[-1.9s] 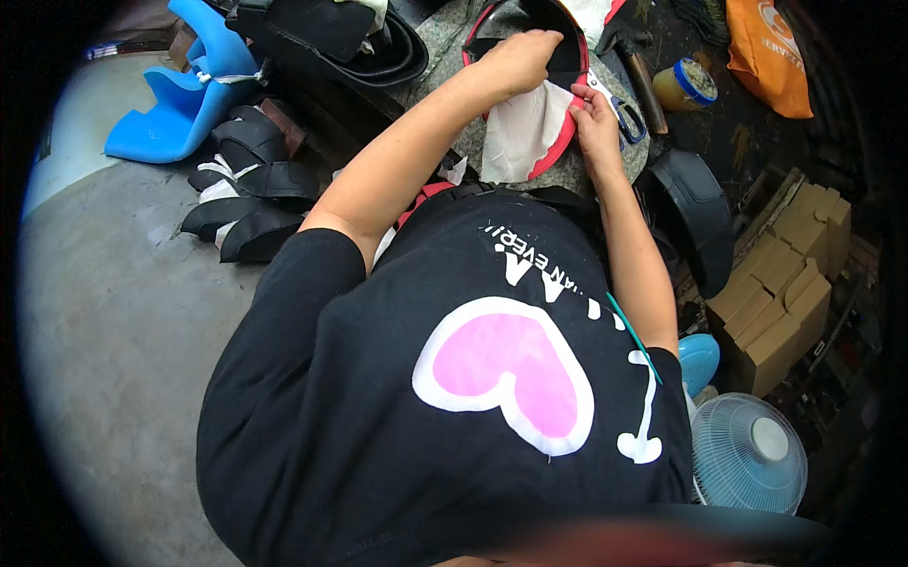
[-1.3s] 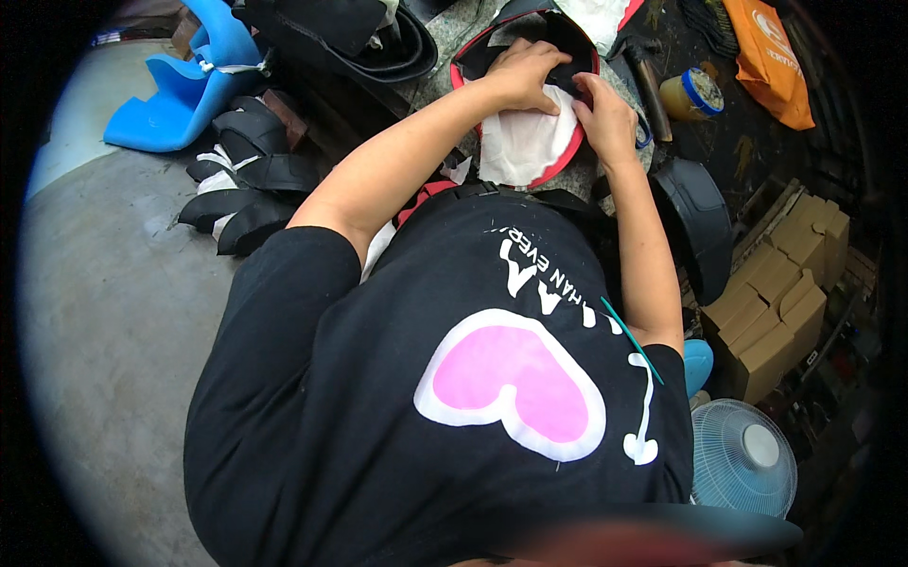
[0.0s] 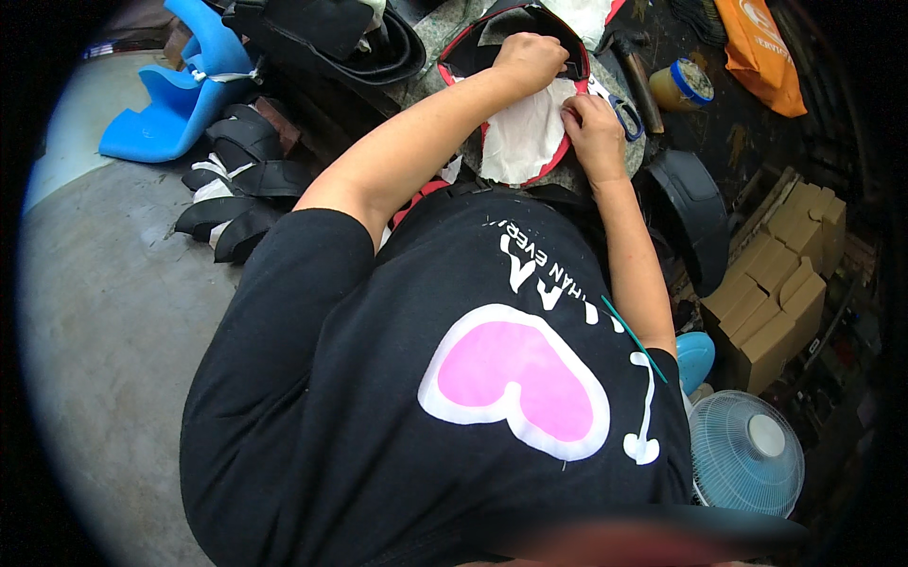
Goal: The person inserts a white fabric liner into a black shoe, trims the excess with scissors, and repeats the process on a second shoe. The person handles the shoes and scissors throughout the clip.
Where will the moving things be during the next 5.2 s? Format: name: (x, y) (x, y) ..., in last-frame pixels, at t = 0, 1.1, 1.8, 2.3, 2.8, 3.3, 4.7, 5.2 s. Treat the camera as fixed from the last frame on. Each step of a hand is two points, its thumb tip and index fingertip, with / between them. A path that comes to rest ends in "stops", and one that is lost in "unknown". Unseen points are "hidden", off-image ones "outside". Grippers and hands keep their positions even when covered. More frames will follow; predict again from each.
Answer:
left hand: (563, 70)/(558, 59) (562, 75)/(555, 61) (552, 112)/(566, 90) (553, 105)/(567, 87) (567, 70)/(561, 59) (557, 85)/(558, 81) (545, 109)/(554, 96) (537, 97)/(562, 95)
right hand: (562, 112)/(568, 105) (582, 83)/(590, 84) (583, 79)/(593, 79) (575, 108)/(572, 100) (573, 106)/(572, 99) (579, 109)/(576, 99) (576, 118)/(576, 103) (574, 84)/(595, 84)

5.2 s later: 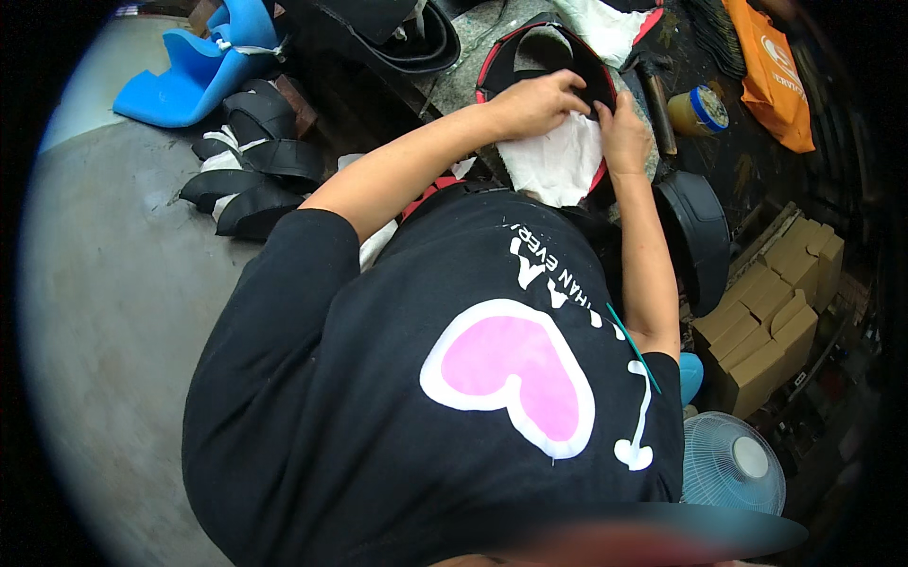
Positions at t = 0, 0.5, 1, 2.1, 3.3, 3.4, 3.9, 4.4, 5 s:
black shoe upper with red trim and white liner: (548, 108) (574, 97) (586, 101) (582, 97) stops
left hand: (560, 108)/(584, 109) (544, 112)/(556, 96) (545, 122)/(544, 107) (542, 103)/(557, 98) (529, 129)/(539, 118) (524, 133)/(532, 124) (545, 119)/(549, 101) (545, 111)/(543, 103) (535, 148)/(548, 127)
right hand: (597, 101)/(616, 103) (609, 100)/(607, 80) (587, 151)/(561, 132) (553, 139)/(564, 127) (560, 138)/(570, 131) (560, 138)/(569, 127) (546, 155)/(547, 135) (542, 154)/(552, 128) (571, 135)/(577, 111)

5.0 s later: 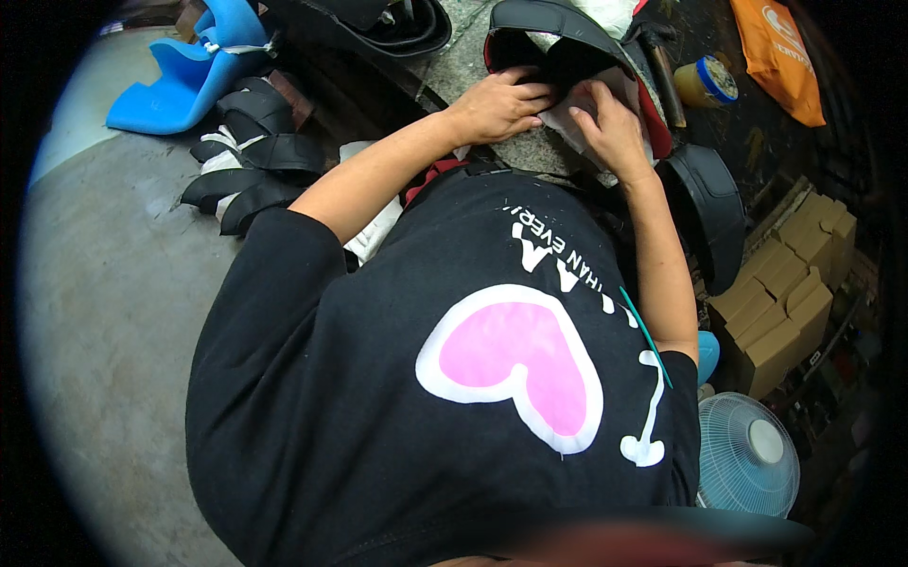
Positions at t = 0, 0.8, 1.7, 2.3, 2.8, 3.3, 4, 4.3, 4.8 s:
black shoe upper with red trim and white liner: (579, 71) (580, 77) (576, 97) (597, 123) (590, 86) (582, 64) (510, 27) (491, 22) (516, 44)
blue-handled scissors: hidden hidden hidden hidden hidden (638, 124) (606, 104) (606, 128) (642, 144)
left hand: (538, 123)/(550, 101) (546, 130)/(557, 112) (543, 113)/(577, 119) (532, 94)/(588, 93) (566, 73)/(598, 50) (579, 31)/outside outside outside outside
right hand: (574, 108)/(579, 84) (622, 91)/(637, 72) (616, 125)/(598, 96) (629, 159)/(638, 135) (650, 147)/(650, 67) (683, 82)/(689, 66) (594, 140)/(621, 133) (611, 153)/(608, 142) (612, 191)/(628, 148)

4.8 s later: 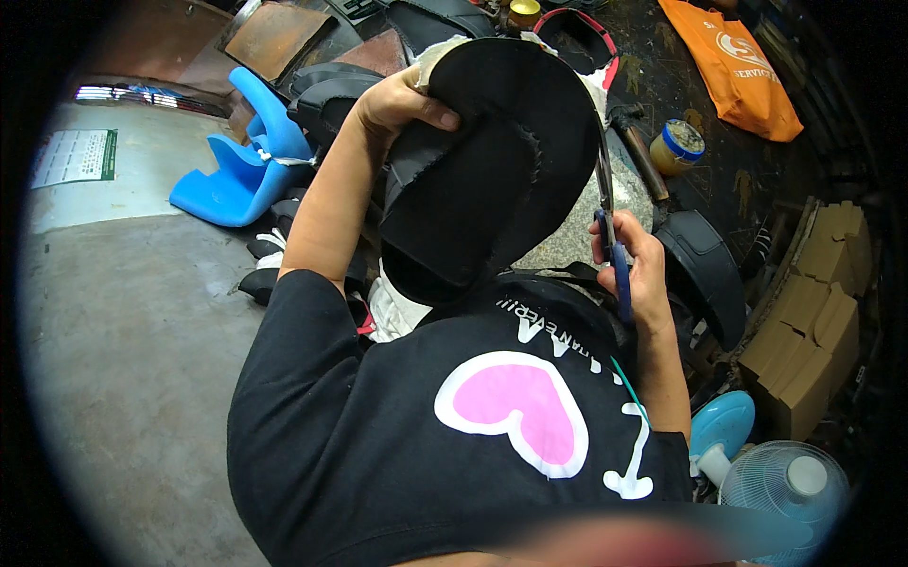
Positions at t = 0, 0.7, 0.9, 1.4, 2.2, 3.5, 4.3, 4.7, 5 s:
black shoe upper with red trim and white liner: (490, 167) (480, 182) (482, 192) (507, 213) (482, 226) (500, 245) (494, 248) stops
blue-handled scissors: (610, 227) (623, 236) (629, 230) (631, 175) (645, 275) (618, 276) (605, 278) stops
left hand: (439, 130)/(481, 71) (453, 151)/(492, 117) (467, 159)/(505, 132) (519, 203)/(541, 177) (491, 213)/(531, 192) (486, 240)/(505, 226) (500, 239)/(529, 213) (494, 242)/(531, 210) (498, 243)/(537, 202)
right hand: (588, 274)/(598, 233) (601, 286)/(626, 260) (611, 260)/(629, 248) (597, 214)/(614, 200) (644, 306)/(674, 291) (628, 306)/(643, 300) (616, 312)/(628, 295) (621, 320)/(635, 303) (615, 316)/(631, 297)

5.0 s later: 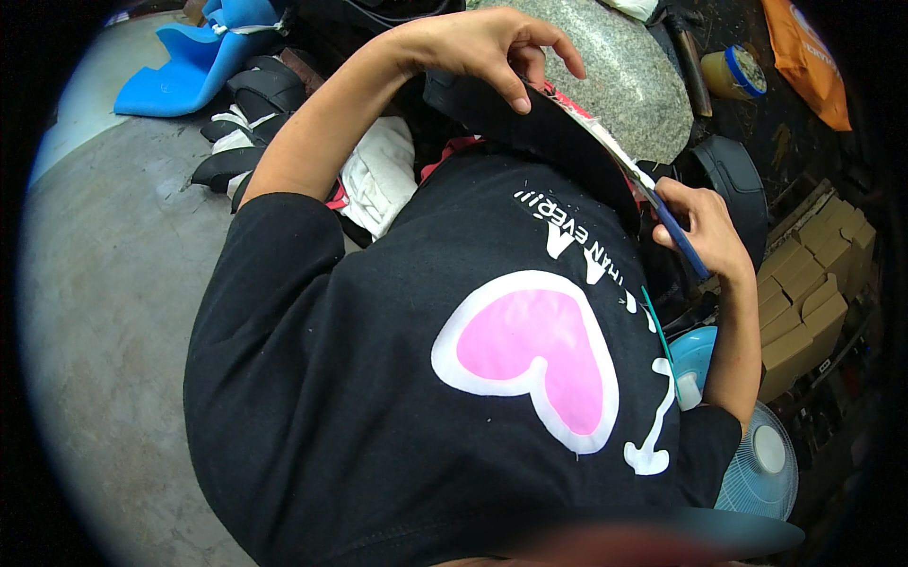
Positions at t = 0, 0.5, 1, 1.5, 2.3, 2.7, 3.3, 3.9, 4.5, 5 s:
black shoe upper with red trim and white liner: (536, 128) (539, 128) (544, 122) (544, 129) outside hidden outside outside hidden hidden
black shoe upper with red trim and white liner: (630, 7) (630, 7) (630, 7) (630, 7) (630, 7) (630, 7) (630, 7) outside (604, 88) (575, 99)
blue-handled scissors: (653, 196) (643, 184) (635, 171) (640, 79) (676, 81) stops
left hand: (519, 116)/(572, 76) (536, 105)/(540, 52) (535, 109)/(540, 44) (555, 88)/(560, 69) outside outside outside outside (595, 108)/(649, 71) (567, 123)/(604, 78)
right hand: (644, 233)/(660, 213) (636, 215)/(648, 204) (630, 199)/(642, 199) (649, 104)/(678, 99) (572, 26)/outside outside outside (705, 5)/outside (651, 126)/(667, 102) (619, 133)/(623, 115)

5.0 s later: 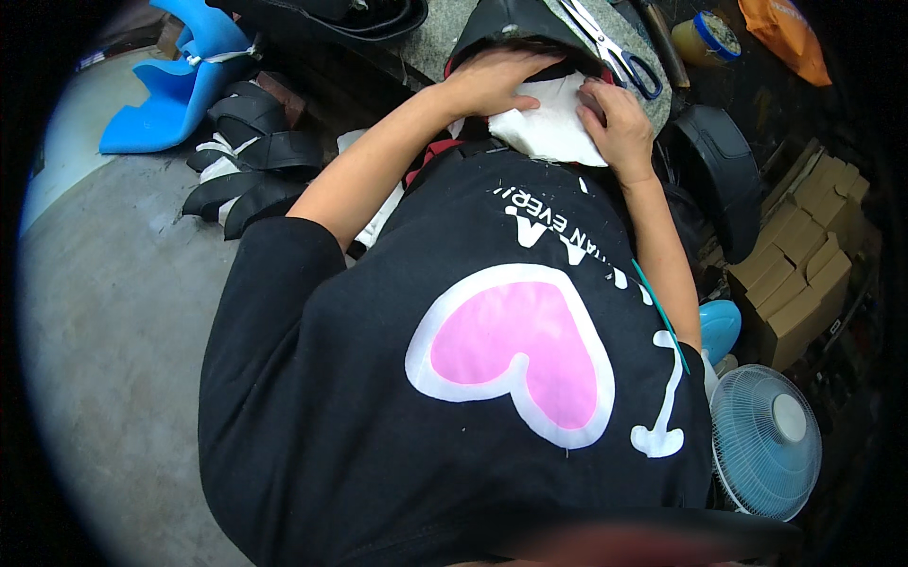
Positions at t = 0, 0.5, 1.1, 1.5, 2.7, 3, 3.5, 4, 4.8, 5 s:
black shoe upper with red trim and white liner: (536, 78) (565, 71) (566, 56) (561, 57) (566, 58) (562, 63) (561, 62) (561, 66) stops
left hand: (535, 104)/(563, 55) (577, 75)/(594, 55) (580, 61)/(580, 56) (581, 50)/(576, 45) (586, 49)/(578, 45) (587, 50)/(582, 46) (586, 49)/(580, 45) (587, 50)/(579, 45) (575, 74)/(582, 69) (582, 74)/(595, 56)
right hand: (585, 105)/(587, 88) (622, 84)/(627, 74) (584, 105)/(584, 93) (584, 104)/(583, 90) (629, 60)/(633, 61) (603, 63)/(612, 59) (605, 63)/(623, 64) (607, 63)/(615, 55) (607, 46)/(624, 63) (595, 58)/(621, 53)

